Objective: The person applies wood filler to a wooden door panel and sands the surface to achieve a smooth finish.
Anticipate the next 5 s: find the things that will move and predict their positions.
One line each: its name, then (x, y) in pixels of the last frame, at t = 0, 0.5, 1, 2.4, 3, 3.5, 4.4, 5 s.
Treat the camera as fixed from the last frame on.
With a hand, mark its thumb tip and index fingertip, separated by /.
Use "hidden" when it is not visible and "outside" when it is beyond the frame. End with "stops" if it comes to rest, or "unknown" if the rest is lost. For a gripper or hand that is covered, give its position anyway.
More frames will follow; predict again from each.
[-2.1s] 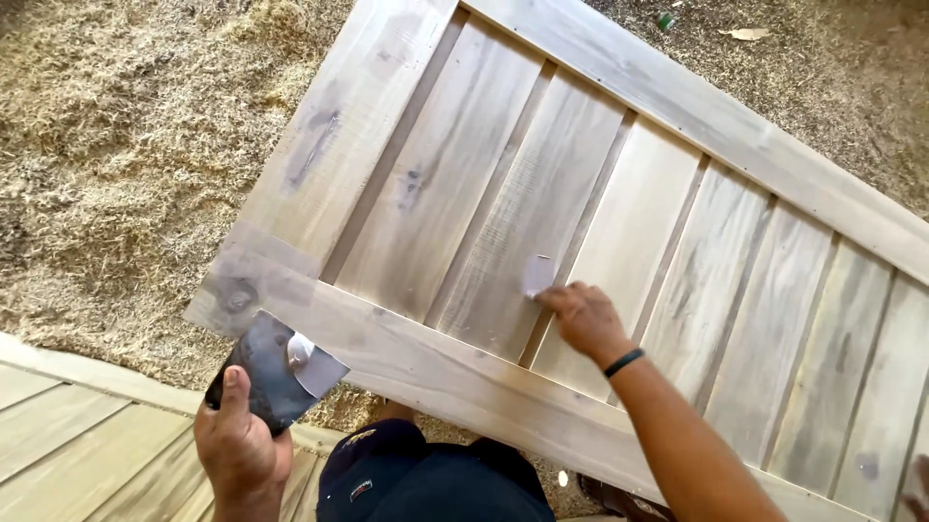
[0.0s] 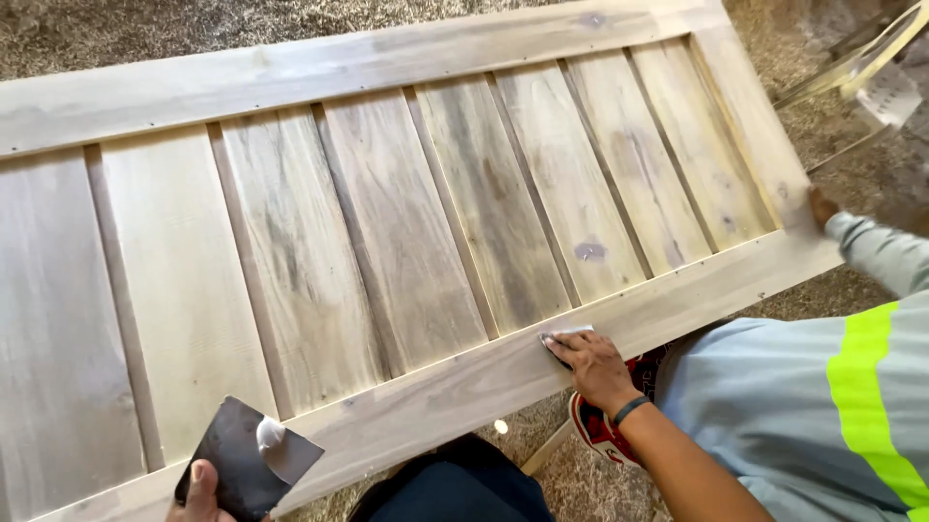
large metal scraper plate with a blob of filler: (250, 458) hidden hidden hidden hidden (435, 459) (542, 410) (568, 393)
small metal putty scraper: (566, 342) (537, 340) (660, 313) hidden (720, 312) (699, 283) (723, 269) (731, 270)
right hand: (575, 360)/(551, 338) (548, 354)/(534, 339) (670, 329)/(644, 313) (569, 331)/(565, 337) (733, 327)/(713, 307) (702, 306)/(681, 288) (730, 289)/(706, 273) (735, 277)/(724, 262)

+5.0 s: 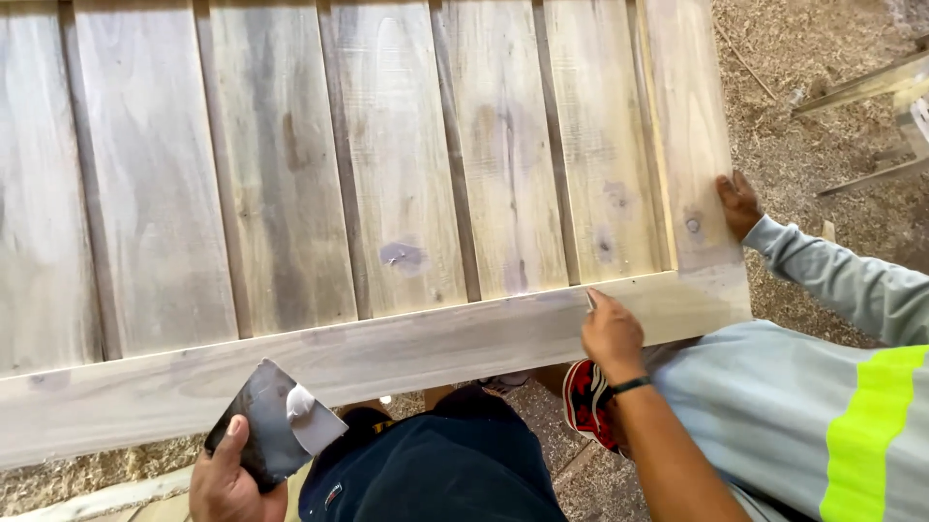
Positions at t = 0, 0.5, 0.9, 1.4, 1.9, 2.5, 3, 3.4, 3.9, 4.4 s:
large metal scraper plate with a blob of filler: (276, 423) (257, 428) (254, 429) (257, 439) (277, 429) (248, 444) (231, 455) (146, 501) outside outside
small metal putty scraper: (592, 302) (525, 307) (555, 319) (645, 295) (622, 291) (521, 312) (527, 291) (369, 367) (127, 512) outside
left hand: (233, 422)/(251, 398) (211, 427)/(229, 401) (215, 423)/(230, 399) (216, 432)/(233, 410) (231, 430)/(253, 413) (198, 449)/(223, 427) (179, 463)/(209, 433) outside/(121, 510) outside outside
right hand: (591, 311)/(589, 289) (530, 329)/(505, 308) (564, 335)/(534, 322) (647, 324)/(622, 291) (619, 293)/(618, 274) (524, 338)/(498, 308) (523, 309)/(524, 284) (373, 351)/(354, 329) (81, 468)/(53, 471) outside

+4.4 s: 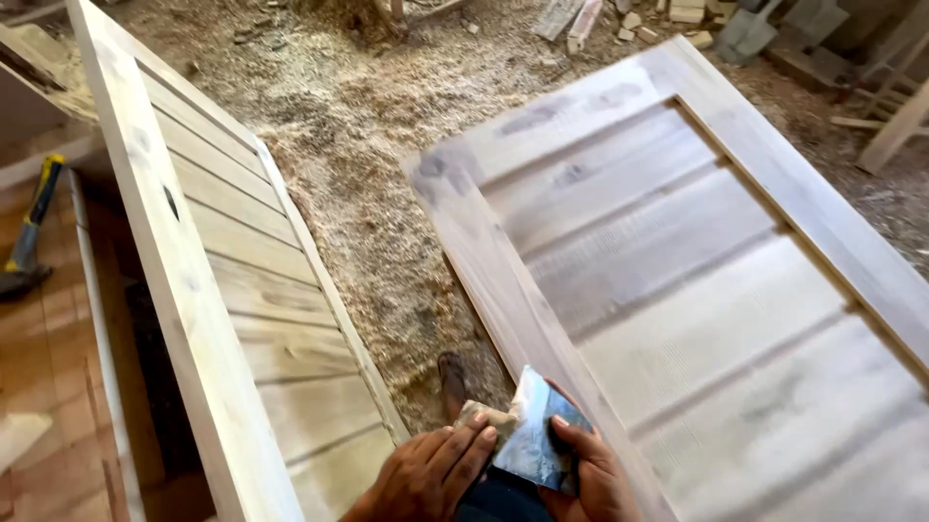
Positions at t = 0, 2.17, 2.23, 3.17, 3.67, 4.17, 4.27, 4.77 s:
large metal scraper plate with a blob of filler: (480, 432) hidden hidden outside outside outside outside outside
small metal putty scraper: (540, 432) outside outside outside outside outside outside outside
right hand: (557, 420)/(544, 381) outside outside outside outside unknown

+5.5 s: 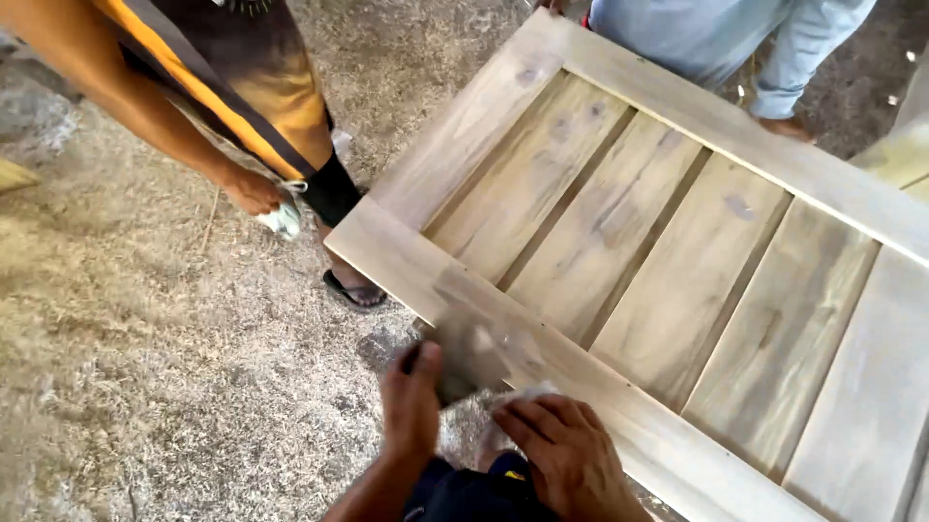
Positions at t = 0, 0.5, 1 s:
large metal scraper plate with a blob of filler: (457, 358) (310, 235) (278, 164)
small metal putty scraper: (523, 399) (457, 277) (473, 275)
left hand: (432, 342)/(450, 339) (277, 224)/(291, 219) (253, 142)/(274, 147)
right hand: (529, 445)/(502, 403) (469, 317)/(463, 283) (453, 290)/(458, 262)

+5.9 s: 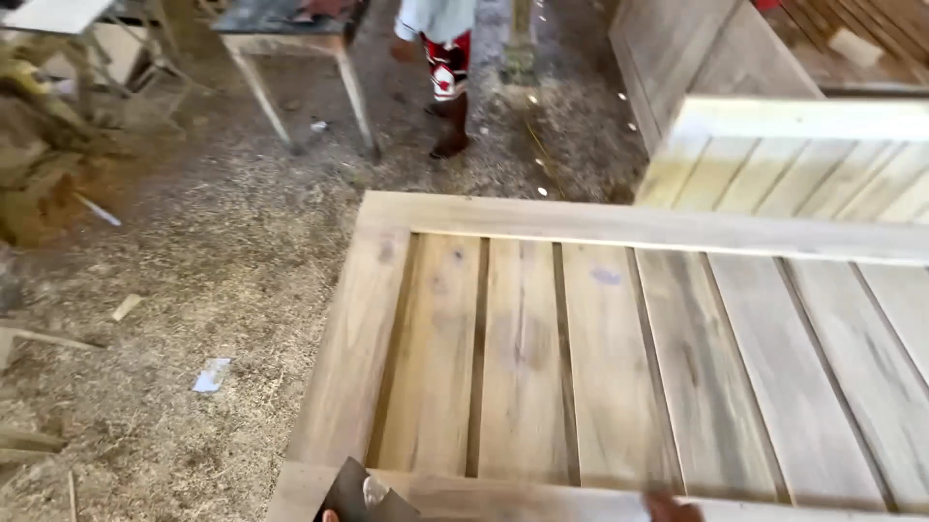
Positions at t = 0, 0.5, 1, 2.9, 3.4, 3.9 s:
small metal putty scraper: hidden hidden (757, 502) (878, 512) outside outside
right hand: (643, 502)/(632, 480) (744, 513)/(711, 480) outside/(732, 496) outside/(868, 502) outside/(861, 517) outside

